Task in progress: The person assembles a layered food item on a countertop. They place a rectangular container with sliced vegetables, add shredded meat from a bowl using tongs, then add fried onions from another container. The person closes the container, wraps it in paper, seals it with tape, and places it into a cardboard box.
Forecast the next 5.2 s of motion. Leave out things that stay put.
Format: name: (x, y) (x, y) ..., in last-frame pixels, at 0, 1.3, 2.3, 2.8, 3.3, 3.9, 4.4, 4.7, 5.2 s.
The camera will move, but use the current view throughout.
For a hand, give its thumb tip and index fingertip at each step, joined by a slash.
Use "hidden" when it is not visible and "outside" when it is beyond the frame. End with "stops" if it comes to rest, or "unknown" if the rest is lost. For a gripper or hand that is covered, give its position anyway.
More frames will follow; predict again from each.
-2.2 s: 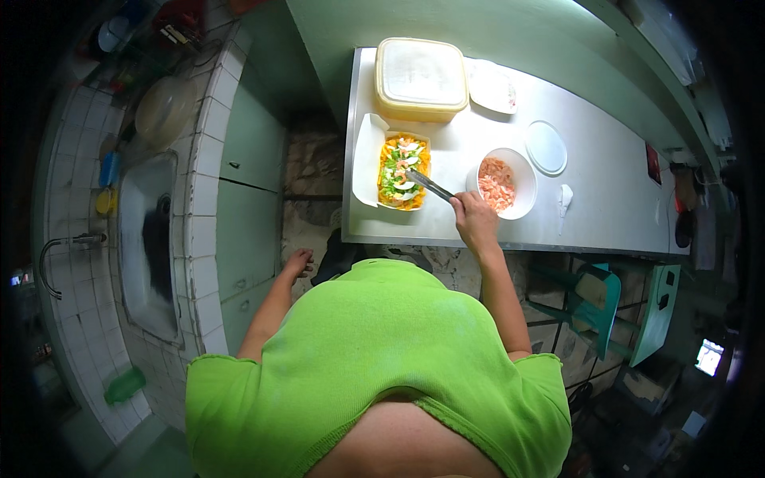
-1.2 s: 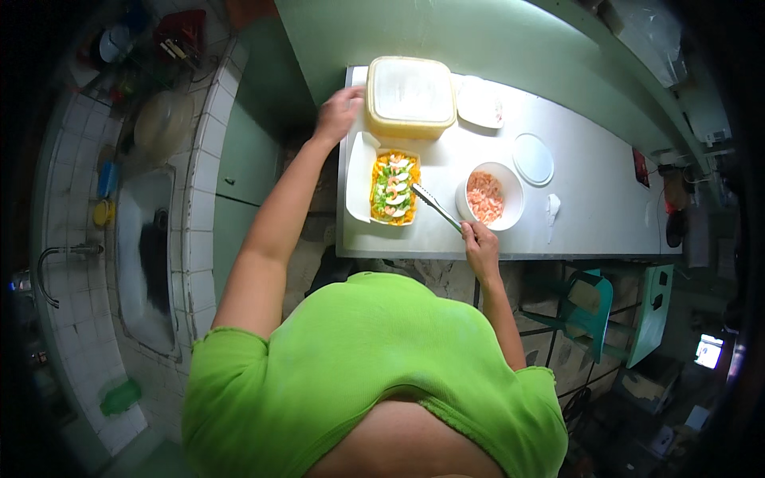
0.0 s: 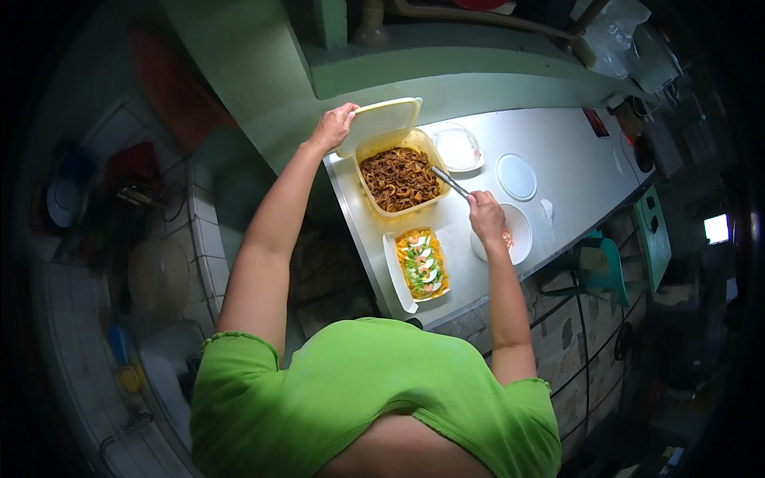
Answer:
metal tongs: (454, 185) (411, 156) (429, 187) (401, 152) (448, 241) (425, 174) (390, 155) (407, 153) (445, 227)
left hand: (354, 112)/(357, 108) (337, 372)/(335, 369) (336, 356)/(336, 351) (331, 370)/(331, 367) (333, 360)/(333, 358) (333, 358)/(333, 355) (337, 375)/(337, 372) (333, 364)/(334, 362) (340, 362)/(339, 359)
right hand: (473, 196)/(474, 199) (431, 153)/(433, 152) (452, 188)/(455, 188) (418, 146)/(421, 144) (474, 229)/(474, 229) (452, 180)/(452, 179) (406, 153)/(411, 152) (429, 154)/(432, 155) (475, 232)/(470, 231)

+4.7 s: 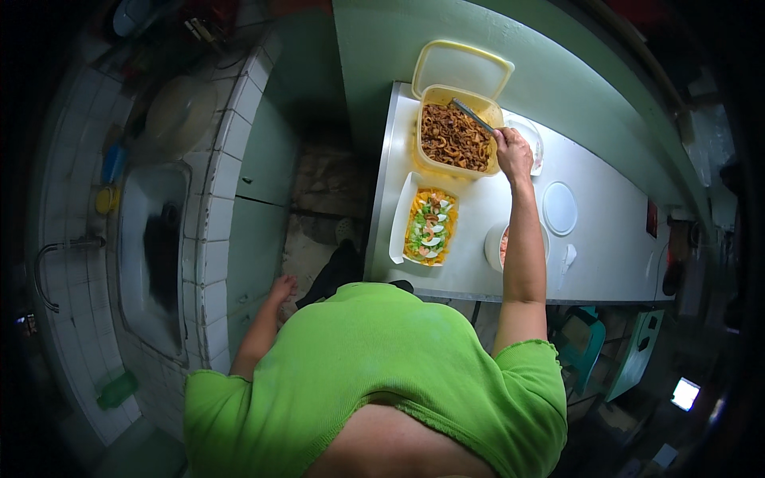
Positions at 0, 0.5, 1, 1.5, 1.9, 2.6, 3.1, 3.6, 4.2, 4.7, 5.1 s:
metal tongs: (476, 118) (472, 205) (470, 234) (462, 143) (448, 124) (491, 146) (491, 152) (500, 160) (459, 245) (478, 201) (440, 118)
left hand: (294, 278)/(297, 277) (302, 280)/(303, 277) (304, 263)/(306, 261) (299, 275)/(300, 272) (297, 280)/(299, 279) (301, 278)/(302, 275) (305, 275)/(307, 271) (302, 280)/(303, 277) (303, 277)/(305, 275) (306, 275)/(307, 272) (296, 279)/(298, 276)
right hand: (496, 131)/(498, 134) (497, 227)/(493, 224) (490, 254)/(489, 251) (478, 154)/(484, 157) (466, 129)/(469, 129) (504, 157)/(508, 162) (506, 165)/(510, 168) (517, 167)/(519, 171) (482, 253)/(488, 255) (499, 222)/(497, 219) (454, 121)/(462, 126)

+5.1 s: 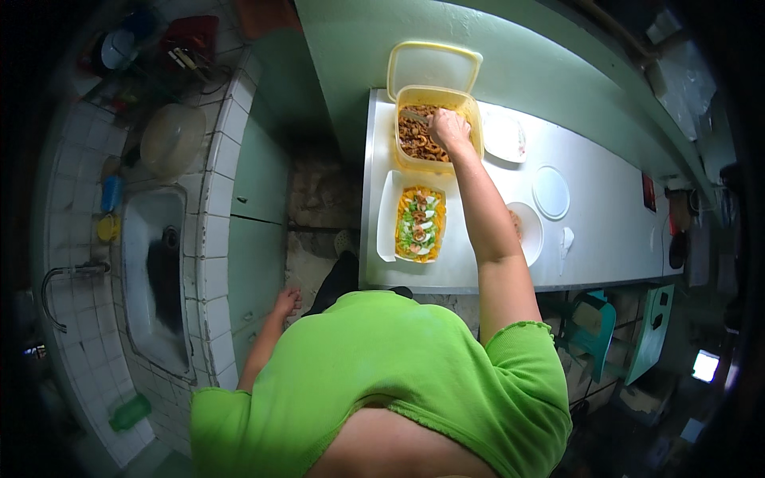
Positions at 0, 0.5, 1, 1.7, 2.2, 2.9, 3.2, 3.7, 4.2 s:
metal tongs: (417, 117) (460, 144) (448, 261) (493, 158) (465, 119) (459, 116) (469, 121) (480, 163) (457, 246)
left hand: (298, 293)/(299, 290) (299, 292)/(299, 291) (309, 280)/(312, 277) (308, 282)/(310, 279) (299, 299)/(300, 297) (298, 282)/(300, 280) (298, 290)/(300, 289) (305, 283)/(307, 281) (308, 282)/(310, 279)
right hand: (431, 119)/(440, 123) (480, 157)/(481, 160) (472, 279)/(471, 277) (509, 181)/(510, 179) (477, 128)/(482, 130) (471, 116)/(477, 120) (487, 129)/(491, 131) (506, 184)/(507, 184) (484, 261)/(485, 259)

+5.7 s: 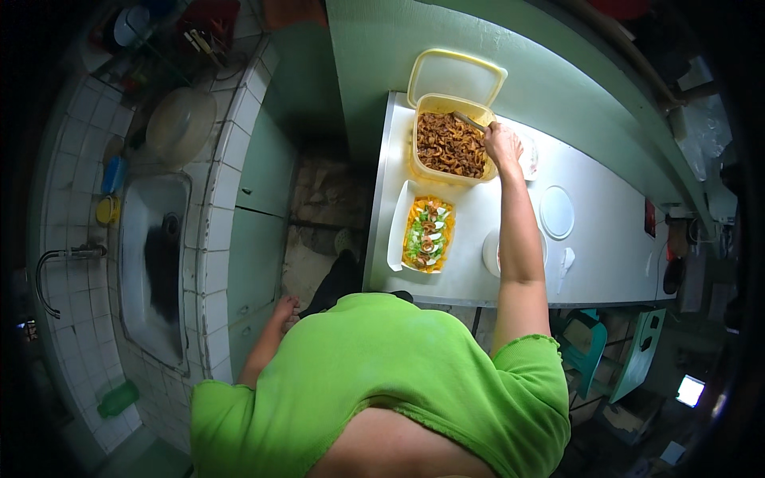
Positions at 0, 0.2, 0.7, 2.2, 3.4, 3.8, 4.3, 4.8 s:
metal tongs: (471, 122) (488, 133) (477, 123) (477, 165) (464, 161) (475, 235) (462, 257) (502, 247)
left hand: (296, 298)/(297, 296) (299, 284)/(300, 284) (296, 289)/(298, 287) (300, 289)/(301, 287) (300, 286)/(302, 285) (298, 296)/(298, 296) (306, 277)/(309, 274) (310, 227)/(305, 216)
right hand: (485, 127)/(489, 129) (500, 140)/(505, 141) (490, 127)/(494, 130) (494, 183)/(499, 187) (481, 169)/(485, 173) (498, 258)/(502, 249) (480, 274)/(482, 264) (515, 278)/(515, 270)

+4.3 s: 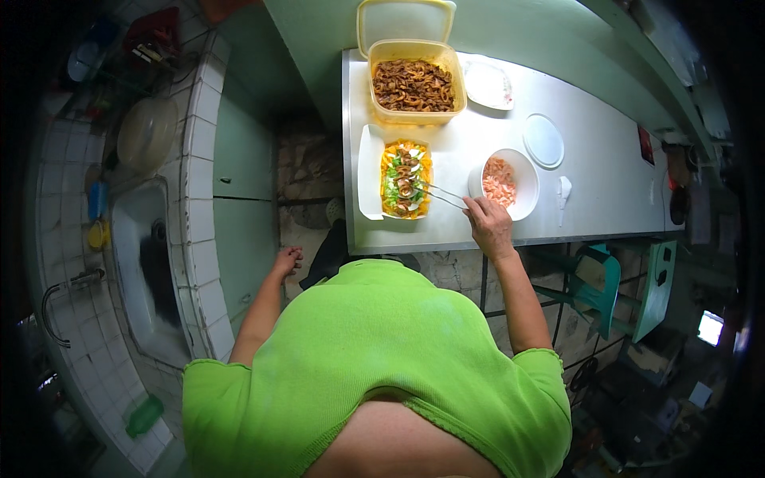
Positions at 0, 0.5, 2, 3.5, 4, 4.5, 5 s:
metal tongs: (445, 196) (489, 182) (475, 192) (554, 139) (529, 118) (502, 103) (497, 98)
yellow-rimmed rectangular container lid: (406, 20) (406, 20) (420, 18) (418, 79) stops
round translucent pale blue lid: (544, 141) (544, 141) (544, 141) (544, 141) (544, 141) (544, 141) (574, 148)
left hand: (298, 252)/(300, 249) (289, 199)/(283, 189) (401, 11)/outside (482, 94)/(480, 87) (467, 99)/(483, 73) (496, 109)/(499, 81) (485, 188)/(467, 170)
right hand: (468, 211)/(468, 200) (507, 209)/(505, 202) (486, 238)/(488, 231) (546, 161)/(542, 157) (525, 142)/(521, 137) (498, 122)/(496, 116) (593, 156)/(592, 157)

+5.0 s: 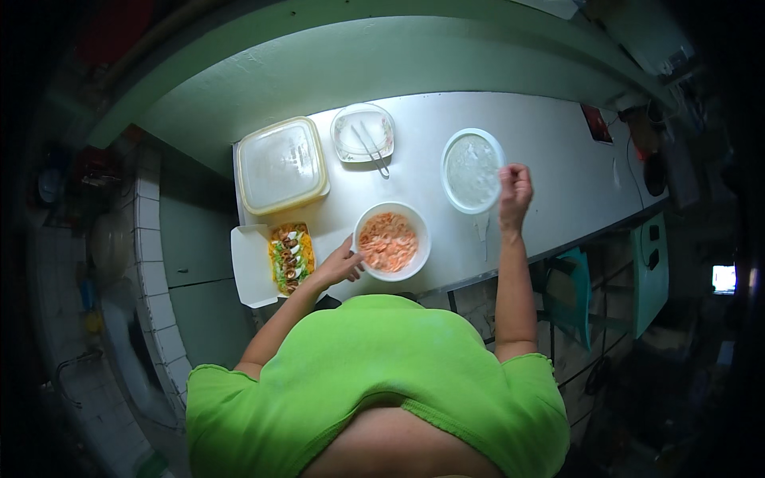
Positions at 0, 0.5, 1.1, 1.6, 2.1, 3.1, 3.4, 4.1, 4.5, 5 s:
white paper takeout box of noodles: (288, 259) (288, 259) (288, 259) (296, 275) (301, 267) (295, 272) stops
round white tub of shrimp: (391, 241) (416, 234) stops
round translucent pale blue lid: (473, 171) (419, 231) (413, 233) stops
left hand: (367, 251)/(357, 233) (428, 264)/(425, 202) (345, 293)/(349, 291) (285, 307)/(296, 302) (266, 267)/(275, 262) (269, 241)/(269, 250) (288, 246)/(287, 244) (323, 253)/(324, 235) stops
right hand: (496, 172)/(496, 174) (442, 210)/(442, 205) (337, 214)/(334, 212) (315, 234)/(320, 234) (351, 258)/(351, 249) (330, 222)/(340, 239) (332, 238)/(342, 244) (342, 270)/(331, 257) (342, 273)/(330, 257) (335, 276)/(333, 254)

